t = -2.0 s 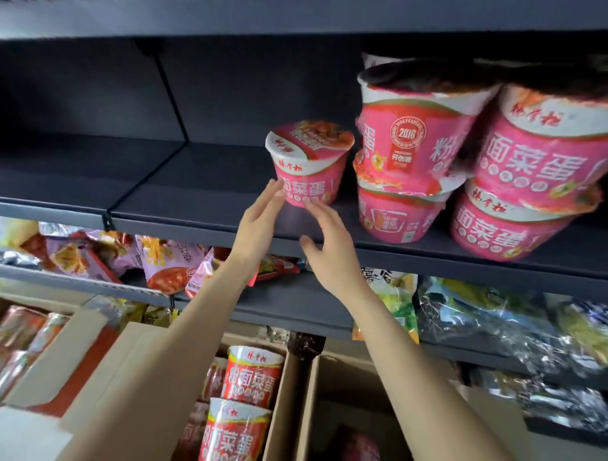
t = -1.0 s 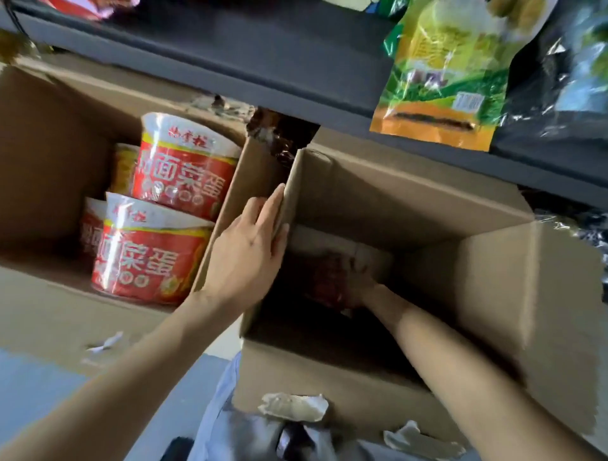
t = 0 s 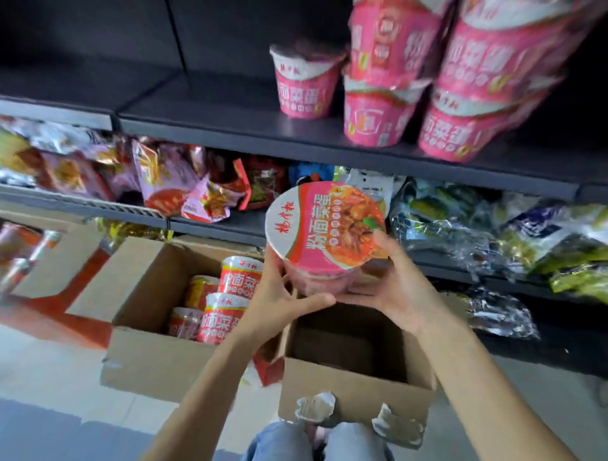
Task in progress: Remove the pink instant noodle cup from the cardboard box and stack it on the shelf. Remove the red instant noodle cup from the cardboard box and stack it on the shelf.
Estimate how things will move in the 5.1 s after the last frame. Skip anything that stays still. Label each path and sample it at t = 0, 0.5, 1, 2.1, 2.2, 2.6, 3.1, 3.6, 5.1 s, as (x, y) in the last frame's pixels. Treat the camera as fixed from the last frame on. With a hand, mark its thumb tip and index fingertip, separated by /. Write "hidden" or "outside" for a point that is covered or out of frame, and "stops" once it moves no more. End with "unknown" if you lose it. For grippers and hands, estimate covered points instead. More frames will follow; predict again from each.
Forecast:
pink instant noodle cup: (324, 238) (267, 13) (299, 10) hidden hidden hidden hidden outside hidden
red instant noodle cup: (223, 320) (223, 320) hidden (224, 319) (232, 319) (223, 316) (177, 259) (215, 108) (268, 53)
red instant noodle cup: (241, 277) (241, 277) (241, 277) (232, 275) (236, 275) (242, 272) (220, 204) (322, 65) (293, 12)
left hand: (334, 296)/(293, 234) (298, 74)/(231, 30) (301, 48)/outside (219, 311)/(193, 289) (231, 317)/(205, 294) (232, 318)/(200, 284) (198, 276)/(146, 229) (255, 136)/(180, 52) (258, 98)/(254, 73)
right hand: (367, 234)/(354, 234) (298, 63)/(325, 32) (306, 83)/(317, 31) (222, 277)/(241, 256) (222, 274)/(249, 253) (219, 275)/(261, 254) (206, 211)/(258, 183) (296, 66)/(389, 17) (287, 90)/(287, 61)

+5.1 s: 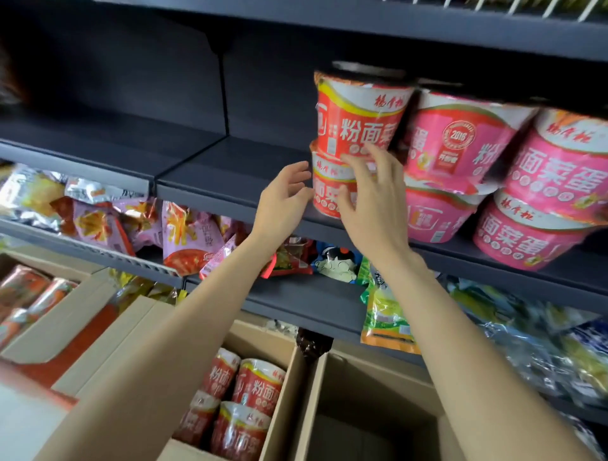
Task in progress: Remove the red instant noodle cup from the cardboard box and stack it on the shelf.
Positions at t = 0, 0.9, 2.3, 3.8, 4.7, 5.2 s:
red instant noodle cup: (195, 416) (178, 417) (116, 353) (208, 162) (253, 149) (274, 147)
red instant noodle cup: (220, 373) (220, 373) (200, 380) (238, 86) (278, 98) (291, 93)
left hand: (311, 187)/(309, 161) (143, 409)/(114, 379) (106, 374)/(80, 361) (248, 199)/(178, 140) (237, 136)/(252, 136) (188, 214)/(197, 205)
right hand: (344, 183)/(348, 154) (195, 409)/(168, 401) (206, 399)/(203, 356) (235, 147)/(222, 41) (262, 174)/(253, 139) (233, 219)/(225, 203)

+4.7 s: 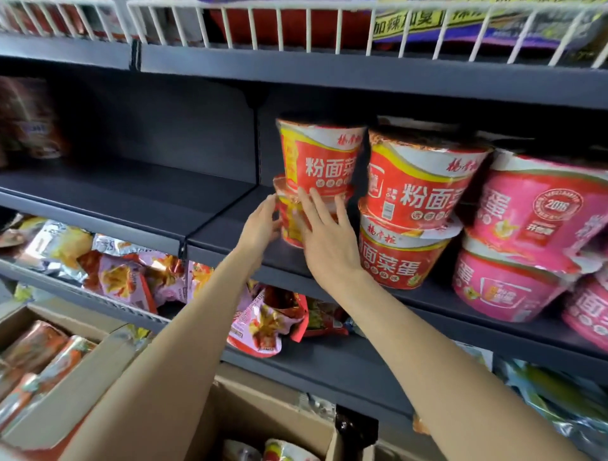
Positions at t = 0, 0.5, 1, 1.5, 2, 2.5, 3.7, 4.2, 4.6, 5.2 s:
red instant noodle cup: (296, 215) (319, 213) hidden hidden hidden hidden hidden hidden hidden hidden
red instant noodle cup: (320, 158) (330, 140) (330, 140) (330, 140) (330, 140) (330, 140) (330, 140) (330, 140) (330, 140) hidden
red instant noodle cup: outside outside outside outside outside outside (203, 359) (281, 231) (289, 237) (295, 229)
red instant noodle cup: (288, 452) (288, 452) (288, 452) (288, 452) outside outside (260, 233) (303, 162) (303, 167) (315, 161)
left hand: (276, 198)/(291, 196) (224, 292)/(233, 278) outside/(144, 452) outside/(144, 453) outside/(190, 430) outside/(178, 440) (255, 392)/(150, 278) (318, 259)/(237, 194) (306, 243)/(251, 200) (298, 232)/(268, 207)
right hand: (302, 238)/(293, 201) (272, 293)/(262, 273) outside outside (255, 460)/(213, 444) outside/(248, 448) (257, 329)/(279, 168) (312, 220)/(300, 117) (310, 210)/(306, 151) (310, 232)/(319, 186)

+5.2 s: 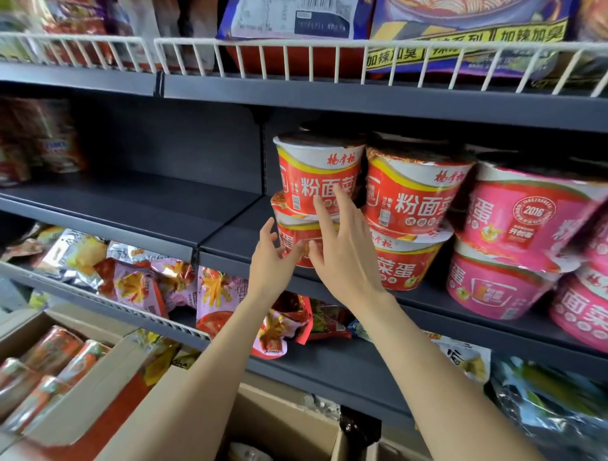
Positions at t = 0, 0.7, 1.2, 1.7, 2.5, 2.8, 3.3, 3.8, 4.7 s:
red instant noodle cup: outside outside outside outside (132, 432) (153, 401) (139, 412) (78, 381) (206, 215)
red instant noodle cup: outside outside outside outside outside outside (234, 458) (240, 401) (281, 272)
left hand: (302, 238)/(275, 216) outside/(146, 444) outside (166, 458)/(159, 454) (136, 459)/(123, 436) (142, 427)/(139, 415) (142, 438)/(132, 420) (97, 427)/(98, 369) (223, 233)/(201, 226)
right hand: (314, 237)/(321, 196) outside/(229, 444) outside outside (229, 451)/(236, 415) outside/(236, 448) outside/(233, 429) outside/(240, 374) (262, 322)/(268, 247)

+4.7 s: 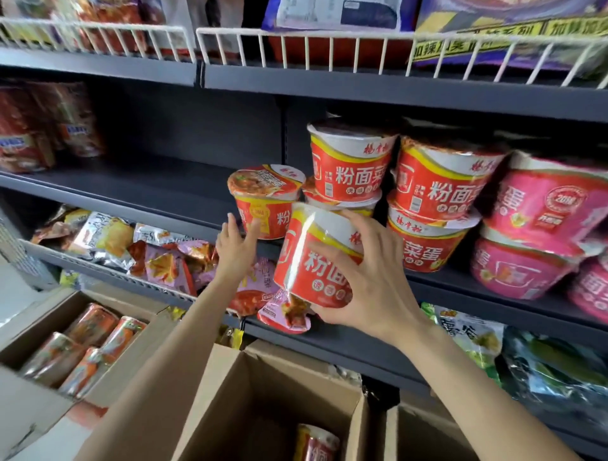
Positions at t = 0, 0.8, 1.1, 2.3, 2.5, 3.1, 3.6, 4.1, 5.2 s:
red instant noodle cup: (321, 257) (245, 150) (263, 146) hidden hidden hidden hidden hidden hidden
red instant noodle cup: (315, 444) hidden hidden (304, 442) (309, 447) (309, 448) (278, 432) (255, 406) (194, 386)
left hand: (258, 219)/(235, 212) (263, 181)/(212, 143) (257, 196)/(253, 159) (219, 404)/(211, 388) (212, 409)/(214, 397) (212, 408)/(213, 398) (212, 406)/(210, 396) (251, 415)/(238, 381) (211, 417)/(181, 403)
right hand: (308, 302)/(314, 234) (282, 217)/(256, 186) (280, 205)/(276, 166) (289, 441)/(293, 417) (294, 436)/(319, 424) (285, 442)/(328, 437) (262, 435)/(304, 406) (256, 434)/(290, 373) (292, 454)/(295, 449)

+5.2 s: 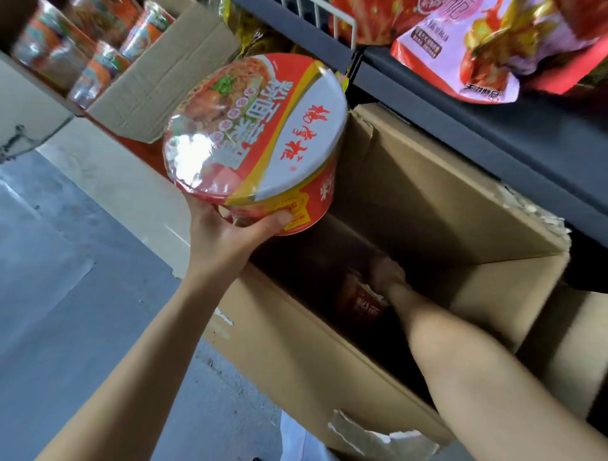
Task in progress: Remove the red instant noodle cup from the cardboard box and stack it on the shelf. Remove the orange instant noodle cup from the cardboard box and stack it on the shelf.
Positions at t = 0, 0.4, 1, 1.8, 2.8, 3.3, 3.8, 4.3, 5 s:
red instant noodle cup: (257, 143) (221, 161) hidden hidden hidden hidden hidden hidden hidden
red instant noodle cup: (362, 299) (402, 228) hidden hidden hidden hidden hidden hidden hidden
left hand: (288, 206)/(234, 165) (266, 215)/(150, 120) unknown
right hand: (368, 267)/(370, 262) (454, 212)/(451, 200) unknown

